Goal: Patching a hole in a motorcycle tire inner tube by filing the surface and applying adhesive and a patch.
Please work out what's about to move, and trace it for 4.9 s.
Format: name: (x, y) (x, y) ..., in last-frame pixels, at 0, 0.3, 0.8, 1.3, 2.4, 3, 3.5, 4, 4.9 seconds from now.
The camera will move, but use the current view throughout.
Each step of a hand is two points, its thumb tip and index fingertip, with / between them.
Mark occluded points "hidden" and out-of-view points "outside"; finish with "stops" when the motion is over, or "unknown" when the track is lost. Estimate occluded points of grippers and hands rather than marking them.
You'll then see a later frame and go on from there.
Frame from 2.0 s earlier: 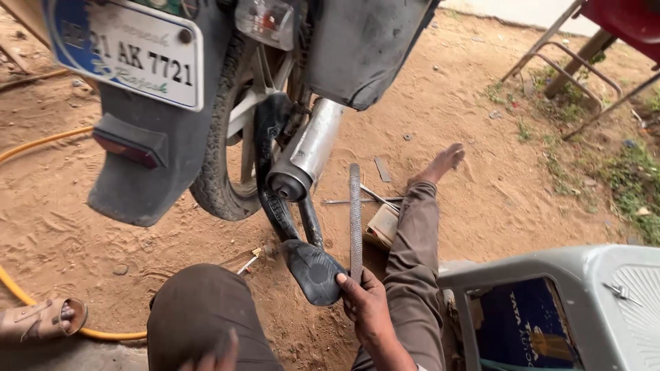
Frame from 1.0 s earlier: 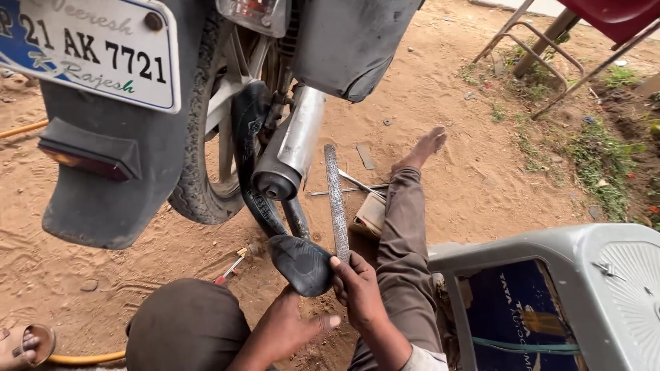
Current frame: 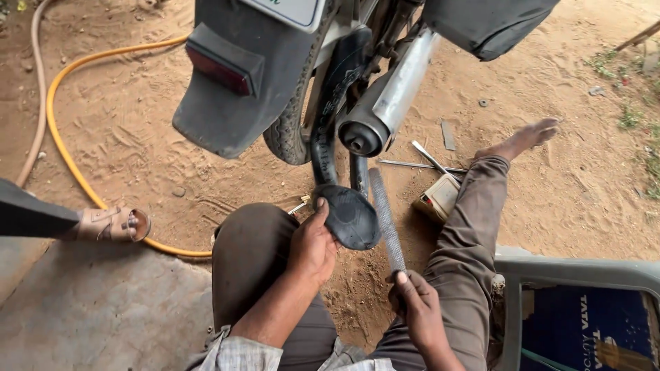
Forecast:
black rubber inner tube: (343, 213) (341, 207) (350, 203) (358, 207) (360, 209) (362, 210) (353, 209) (352, 208) (357, 211)
long metal file: (387, 225) (375, 232) (375, 256) (378, 246) (390, 241) (410, 211) (379, 220) (378, 246) (387, 182)
left hand: (320, 202)/(339, 199) (329, 205)/(341, 199) (337, 208)/(346, 206) (347, 212)/(352, 207) (352, 213)/(359, 210) (367, 232)/(365, 213) (358, 233)/(360, 215) (356, 229)/(360, 214) (361, 233)/(363, 217)
right hand: (401, 275)/(389, 283) (390, 281)/(378, 290) (393, 301)/(384, 305) (398, 292)/(390, 303) (406, 285)/(399, 300) (420, 264)/(408, 263) (392, 271)/(395, 263) (396, 298)/(394, 274) (396, 246)/(400, 220)

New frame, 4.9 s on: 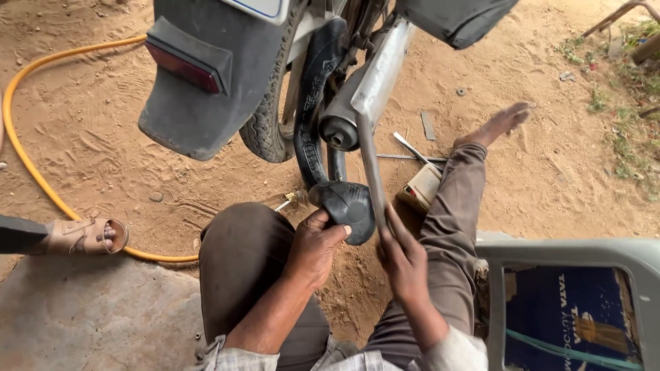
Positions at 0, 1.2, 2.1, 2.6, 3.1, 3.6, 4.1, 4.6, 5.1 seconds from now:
long metal file: (372, 175) (376, 183) (362, 219) (374, 257) (378, 238) (382, 197) (370, 160) (361, 178) (364, 204)
right hand: (384, 239)/(388, 212) (387, 243)/(390, 217) (381, 278)/(381, 252) (394, 302)/(392, 276) (398, 287)/(398, 260) (398, 260)/(400, 233) (381, 226)/(385, 202) (377, 240)/(379, 214) (380, 262)/(382, 235)

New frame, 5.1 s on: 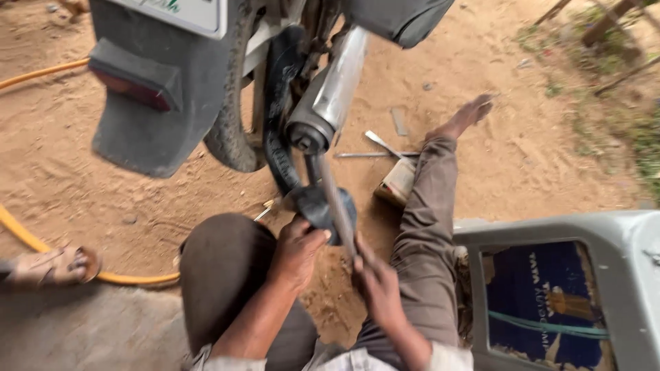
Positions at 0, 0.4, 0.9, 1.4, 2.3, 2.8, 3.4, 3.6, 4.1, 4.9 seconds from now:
black rubber inner tube: (320, 209) (314, 210) (317, 212) (316, 213) (316, 215) (324, 215) (297, 227) (289, 224) (303, 222) (299, 226)
long metal file: (337, 209) (356, 244) (351, 202) (340, 166) (538, 212) outside outside outside hidden hidden
left hand: (325, 233)/(330, 222) (319, 234)/(322, 218) (321, 235)/(324, 222) (320, 236)/(325, 221) (316, 238)/(321, 223) (319, 230)/(321, 216) (280, 223)/(291, 206) (271, 220)/(280, 203) (278, 217)/(291, 205) (261, 244)/(288, 229)
right hand: (357, 265)/(358, 238) (377, 291)/(377, 265) (371, 260)/(373, 233) (355, 233)/(359, 206) (508, 263)/(513, 244) outside outside outside/(653, 364) (508, 212)/(498, 184) (406, 220)/(430, 178)

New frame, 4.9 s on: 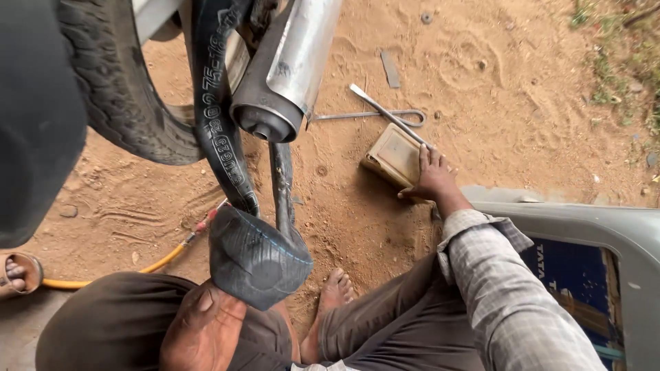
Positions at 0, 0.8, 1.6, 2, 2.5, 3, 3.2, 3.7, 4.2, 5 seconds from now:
black rubber inner tube: (256, 256) (269, 238) (273, 233) (283, 233) (269, 241) (276, 231) (272, 232) (260, 234) (252, 234) (287, 215)
white and red adhesive tube: hidden (373, 178) (372, 177) (418, 170) (427, 163) (348, 301) (306, 310) (292, 295) (285, 289) (306, 279)
folded white strip: hidden (372, 174) (373, 174) (420, 166) (432, 158) (348, 349) (300, 369) (286, 343) (401, 268) (407, 208)
left hand: (202, 298)/(243, 258) (223, 277)/(260, 253) (229, 269)/(257, 264) (239, 265)/(270, 262) (239, 269)/(267, 261) (297, 270)/(300, 236) (304, 282)/(305, 242) (291, 276)/(288, 242) (280, 272)/(276, 236) (300, 264)/(302, 233)
right hand: (399, 196)/(425, 143) (440, 135)/(448, 121) (387, 188)/(398, 183) (425, 162)/(431, 153) (438, 152)/(444, 141) (381, 256)/(361, 231) (335, 277)/(314, 248) (330, 268)/(321, 255) (429, 223)/(424, 217) (407, 186)/(401, 175)

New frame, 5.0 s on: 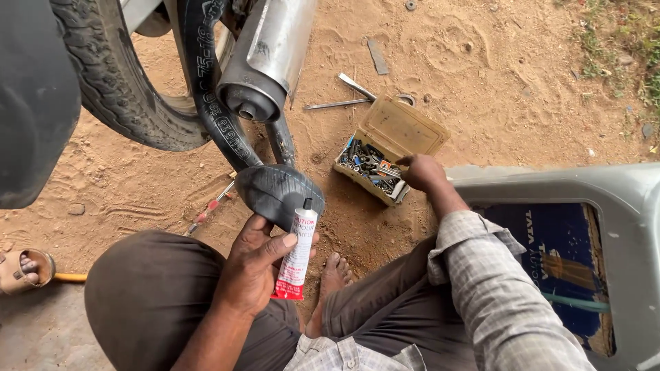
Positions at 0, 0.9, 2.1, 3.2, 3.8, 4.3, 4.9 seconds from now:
black rubber inner tube: (276, 192) (257, 190) (262, 190) (272, 182) (272, 186) (263, 192) (256, 224)
white and red adhesive tube: (296, 253) (277, 267) (282, 270) (293, 262) (293, 267) (285, 266) (280, 280)
small round blue-backed patch: hidden hidden hidden hidden hidden (368, 137) (409, 140)
left hand: (290, 238)/(293, 210) (272, 260)/(275, 224) (275, 261)/(282, 223) (286, 254)/(289, 219) (286, 256)/(290, 224) (278, 255)/(282, 222) (273, 264)/(279, 233)
right hand: (401, 171)/(395, 160) (357, 160)/(361, 162) (386, 146)/(384, 142) (360, 154)/(362, 148) (353, 146)/(353, 142) (372, 134)/(375, 145) (416, 136)/(409, 142)

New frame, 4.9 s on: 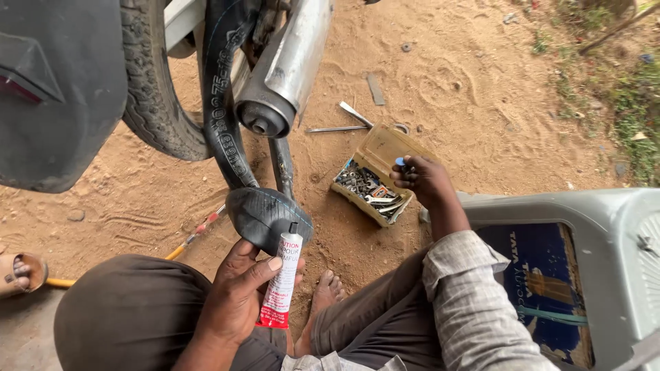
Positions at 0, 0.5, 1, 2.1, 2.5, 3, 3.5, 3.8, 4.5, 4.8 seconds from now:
black rubber inner tube: (266, 217) (289, 210) (290, 209) (298, 215) (274, 232) (254, 281) (268, 260) (263, 243) stops
white and red adhesive tube: (280, 278) (300, 264) (299, 264) (304, 268) (288, 287) (242, 370) outside (307, 349) (355, 253) (352, 255)
small round blue-backed patch: (400, 162) (404, 168) (404, 164) (387, 175) hidden hidden hidden (358, 224) (391, 229) (382, 232)
left hand: (275, 262)/(281, 235) (296, 247)/(301, 224) (295, 246)/(300, 222) (298, 249)/(305, 216) (282, 271)/(291, 215) (231, 370)/(256, 263) outside/(264, 315) (309, 344)/(338, 292) (383, 240)/(371, 232) (376, 239)/(365, 225)
right hand: (407, 159)/(400, 165) (411, 169)/(405, 160) (411, 164)/(401, 166) (396, 169)/(389, 164) (338, 201)/(322, 200) (328, 264)/(312, 257) (353, 252)/(339, 248) (358, 230)/(346, 214) (402, 226)/(395, 223) (403, 224)/(388, 223)

